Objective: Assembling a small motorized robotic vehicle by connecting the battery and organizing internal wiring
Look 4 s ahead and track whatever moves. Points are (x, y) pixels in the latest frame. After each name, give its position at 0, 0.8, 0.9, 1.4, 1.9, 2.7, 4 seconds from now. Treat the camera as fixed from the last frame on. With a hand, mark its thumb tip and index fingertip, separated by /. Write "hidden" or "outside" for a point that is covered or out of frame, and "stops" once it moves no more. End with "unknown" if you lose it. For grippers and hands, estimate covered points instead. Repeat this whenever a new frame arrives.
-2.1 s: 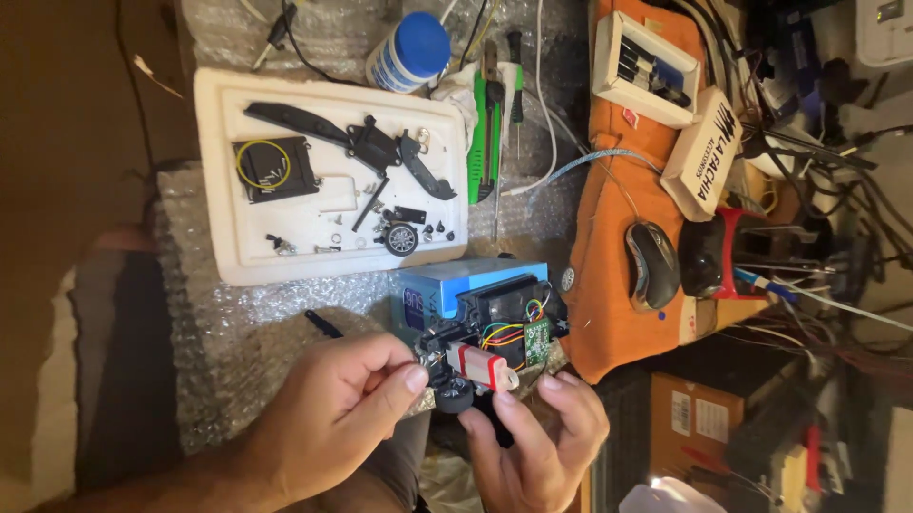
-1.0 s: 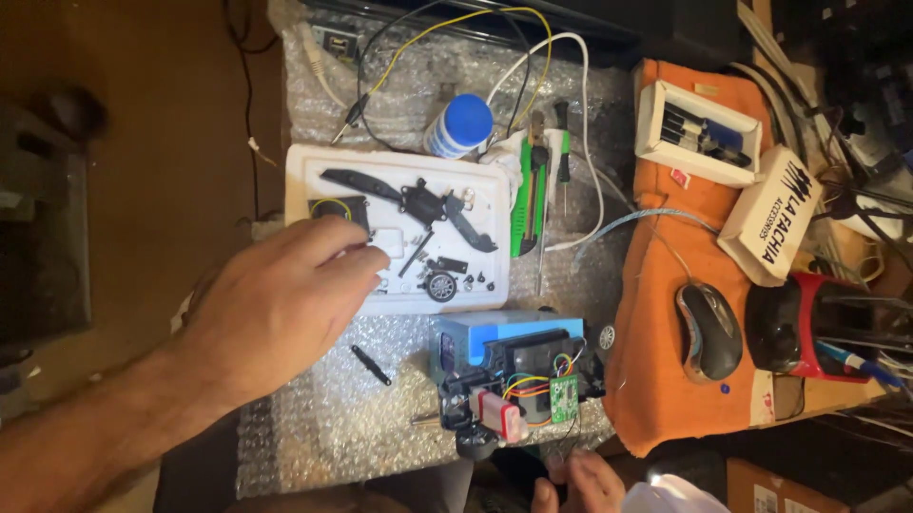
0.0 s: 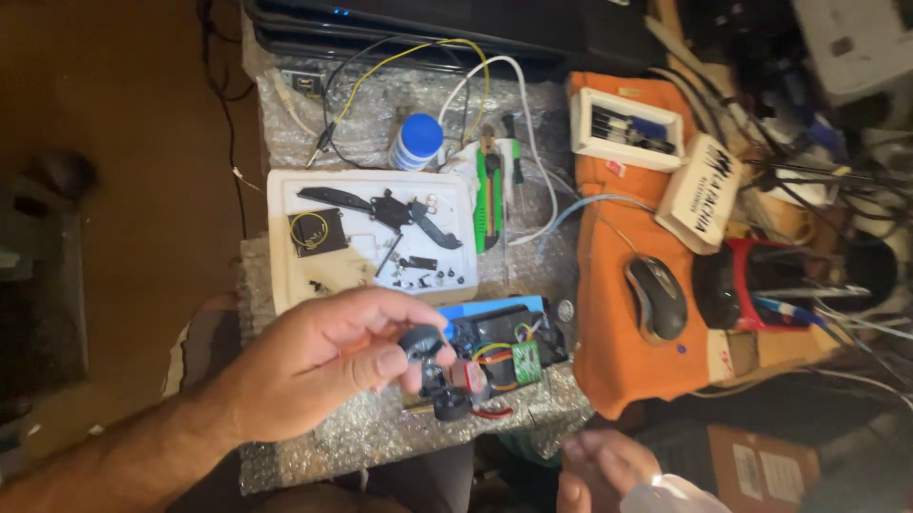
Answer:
small black toy wheel with silver hub: (421, 342) outside outside outside outside outside hidden
left hand: (406, 360)/(440, 328) outside outside outside outside outside (373, 335)/(376, 340)
right hand: (620, 427)/(618, 406) outside/(446, 502) outside/(440, 503) outside/(428, 509) outside/(400, 504) outside (531, 488)/(557, 451)

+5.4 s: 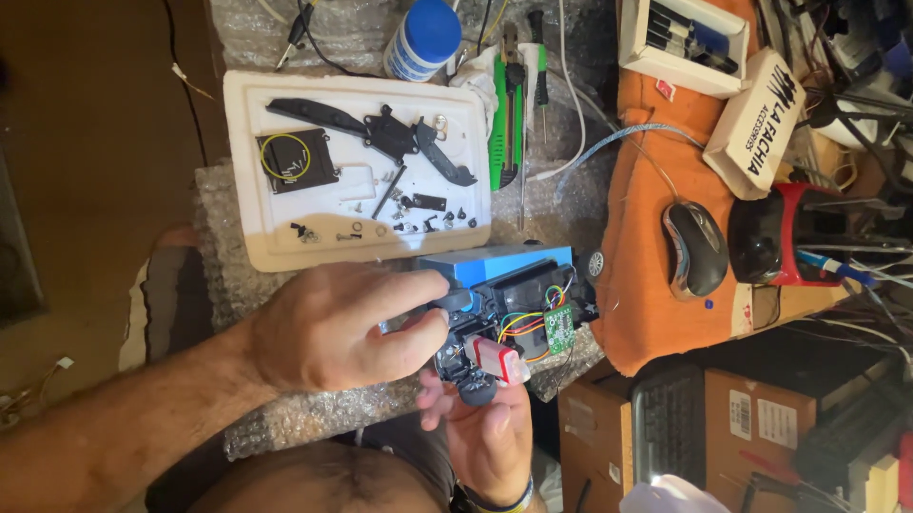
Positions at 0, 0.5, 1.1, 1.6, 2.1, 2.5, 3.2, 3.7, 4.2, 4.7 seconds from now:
small black toy wheel with silver hub: (454, 301) (441, 294) (417, 308) (433, 286) (447, 285) (452, 290) (442, 289) (448, 292) stops
left hand: (429, 318)/(435, 320) (432, 321)/(454, 315) (406, 331)/(421, 324) (410, 303)/(425, 297) (415, 310)/(437, 296) (416, 315)/(434, 303) (415, 294)/(438, 258) (420, 345)/(428, 273) (430, 388)/(430, 277) (447, 385)/(442, 276)
right hand: (500, 415)/(469, 344) (490, 414)/(463, 345) (468, 408)/(445, 350) (484, 407)/(444, 346) (482, 404)/(435, 360) (485, 401)/(440, 355) (486, 403)/(429, 372) (497, 404)/(426, 370) (500, 405)/(434, 344) (506, 394)/(434, 353)

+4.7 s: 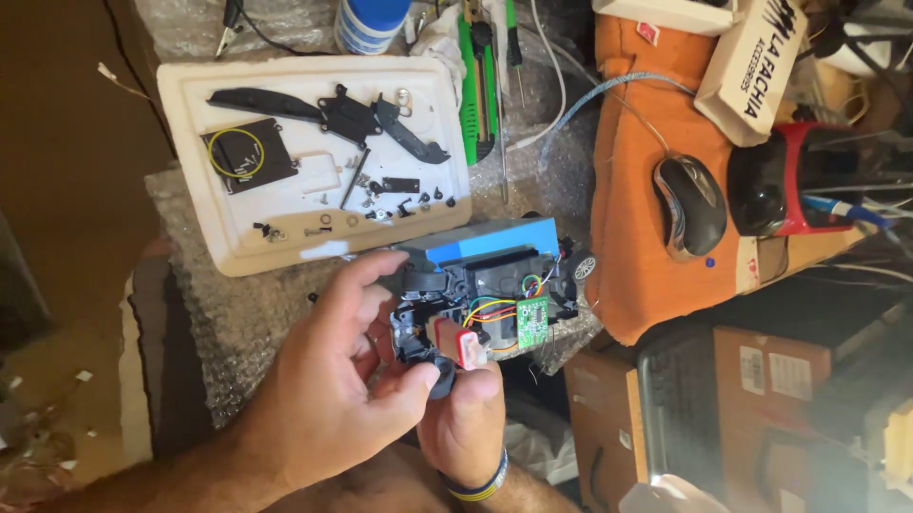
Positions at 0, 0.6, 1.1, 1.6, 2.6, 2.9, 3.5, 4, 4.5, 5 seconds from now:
left hand: (424, 373)/(408, 260) (434, 361)/(415, 264) (373, 371)/(358, 273) (313, 377)/(315, 338) (300, 321)/(298, 324) (297, 337)/(299, 332) (262, 340)/(283, 337) (291, 312)/(300, 312) (326, 300)/(327, 290) outside/(371, 489)
right hand: (485, 378)/(414, 340) (449, 400)/(398, 402) (448, 432)/(403, 386) (426, 440)/(423, 397) (467, 429)/(463, 395) (471, 433)/(466, 397) (488, 412)/(492, 386) (514, 410)/(512, 385) (498, 429)/(495, 403) (398, 493)/(386, 482)

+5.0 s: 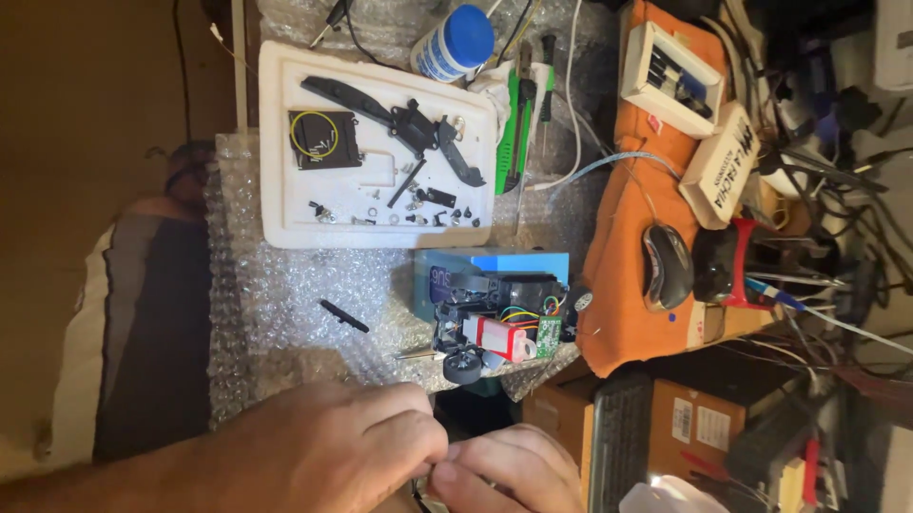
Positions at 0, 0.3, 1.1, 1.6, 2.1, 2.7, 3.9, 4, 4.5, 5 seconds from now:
left hand: (423, 499)/(409, 470) (415, 469)/(406, 470) (433, 380)/(430, 287) (406, 356)/(409, 320) (429, 353)/(424, 261) (432, 363)/(428, 280) (424, 343)/(422, 280) (423, 342)/(422, 282) stops
right hand: (438, 475)/(438, 460) (437, 468)/(427, 461) (523, 377)/(523, 367) (563, 376)/(560, 369) (496, 377)/(499, 359) (458, 333)/(458, 326) (446, 325)/(453, 315) (445, 323)/(451, 317) (440, 316)/(447, 307) (439, 314)/(446, 308)

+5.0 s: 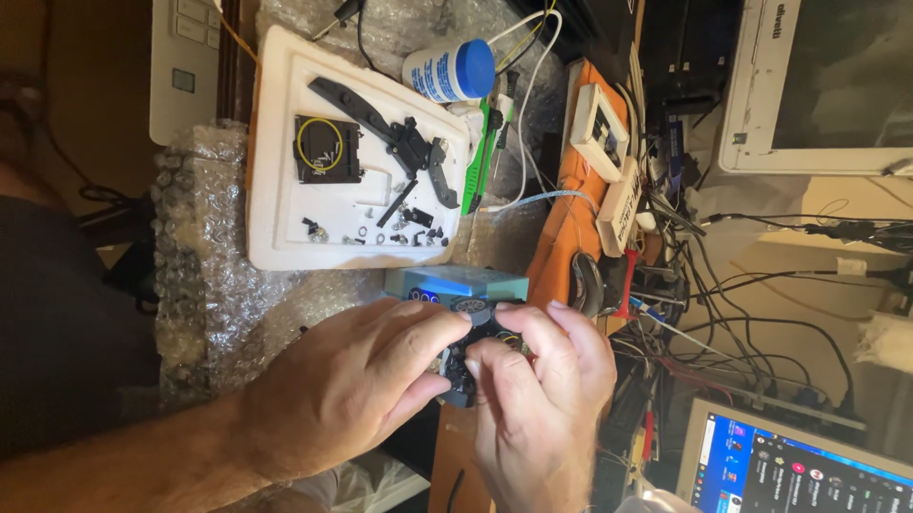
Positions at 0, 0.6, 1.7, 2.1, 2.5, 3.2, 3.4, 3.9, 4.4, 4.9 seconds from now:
thin metal pin: hidden hidden hidden (530, 466) (500, 447) (503, 441) (493, 443) (491, 447) (507, 432) (515, 427)
left hand: (440, 375)/(462, 322) (437, 373)/(461, 323) (433, 372)/(459, 329) (446, 386)/(460, 345) (471, 385)/(470, 369) (462, 374)/(489, 361) (448, 383)/(443, 338) (461, 347)/(447, 379) (452, 346)/(440, 377) (450, 356)/(436, 391)
right hand: (479, 359)/(475, 349) (487, 354)/(475, 350) (484, 367)/(482, 357) (541, 469)/(552, 466) (519, 455)/(517, 447) (514, 447)/(517, 442) (506, 450)/(504, 444) (504, 452)/(503, 447) (521, 437)/(522, 436) (532, 437)/(535, 430)

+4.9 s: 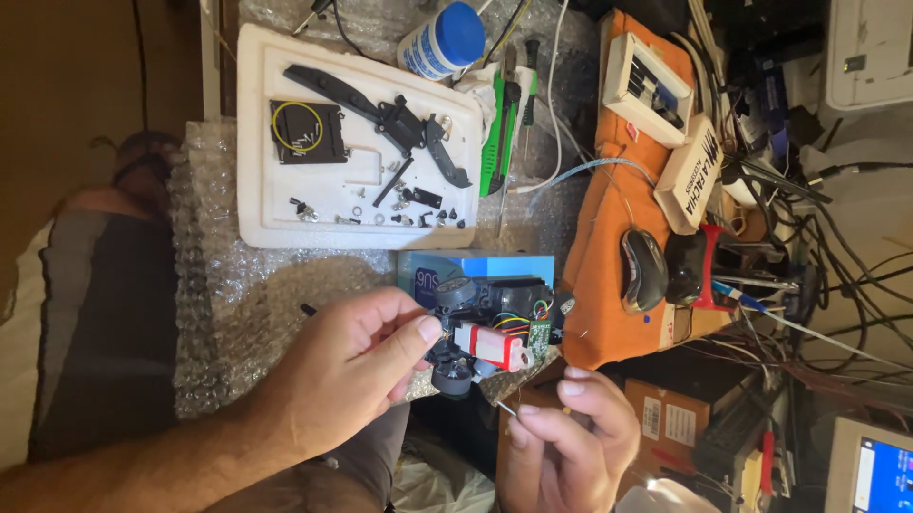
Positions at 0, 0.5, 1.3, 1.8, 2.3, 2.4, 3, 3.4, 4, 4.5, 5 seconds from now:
toy car chassis with battery and circuit board: (495, 331) (492, 330) (483, 322) (479, 321) (468, 319) (466, 317) (465, 321) (472, 324) (486, 327) (475, 325) (479, 315)
black rear axle motor unit with wheels: (561, 313) (561, 313) (561, 313) (565, 309) (573, 288) (574, 289) (634, 300) (615, 310) (592, 317) (581, 326) (569, 304)
thin metal pin: (506, 409) (586, 383) (579, 358) (575, 330) (593, 297) (591, 294) hidden hidden hidden (567, 389) (591, 359)
left hand: (434, 326)/(419, 364) (433, 331)/(422, 366) (427, 323)/(425, 349) (422, 316)/(423, 337) (406, 311)/(411, 332) (406, 313)/(409, 326) (401, 315)/(403, 320) (414, 319)/(414, 337) (414, 324)/(419, 340) (417, 321)/(425, 338) (433, 324)/(443, 337)
right hand: (525, 421)/(532, 414) (603, 390)/(596, 388) (595, 373)/(583, 365) (592, 340)/(584, 337) (606, 303)/(598, 306) (607, 299)/(596, 302) (660, 360)/(640, 354) (616, 380)/(597, 373) (587, 396)/(571, 394) (588, 405)/(574, 395) (605, 370)/(595, 365)

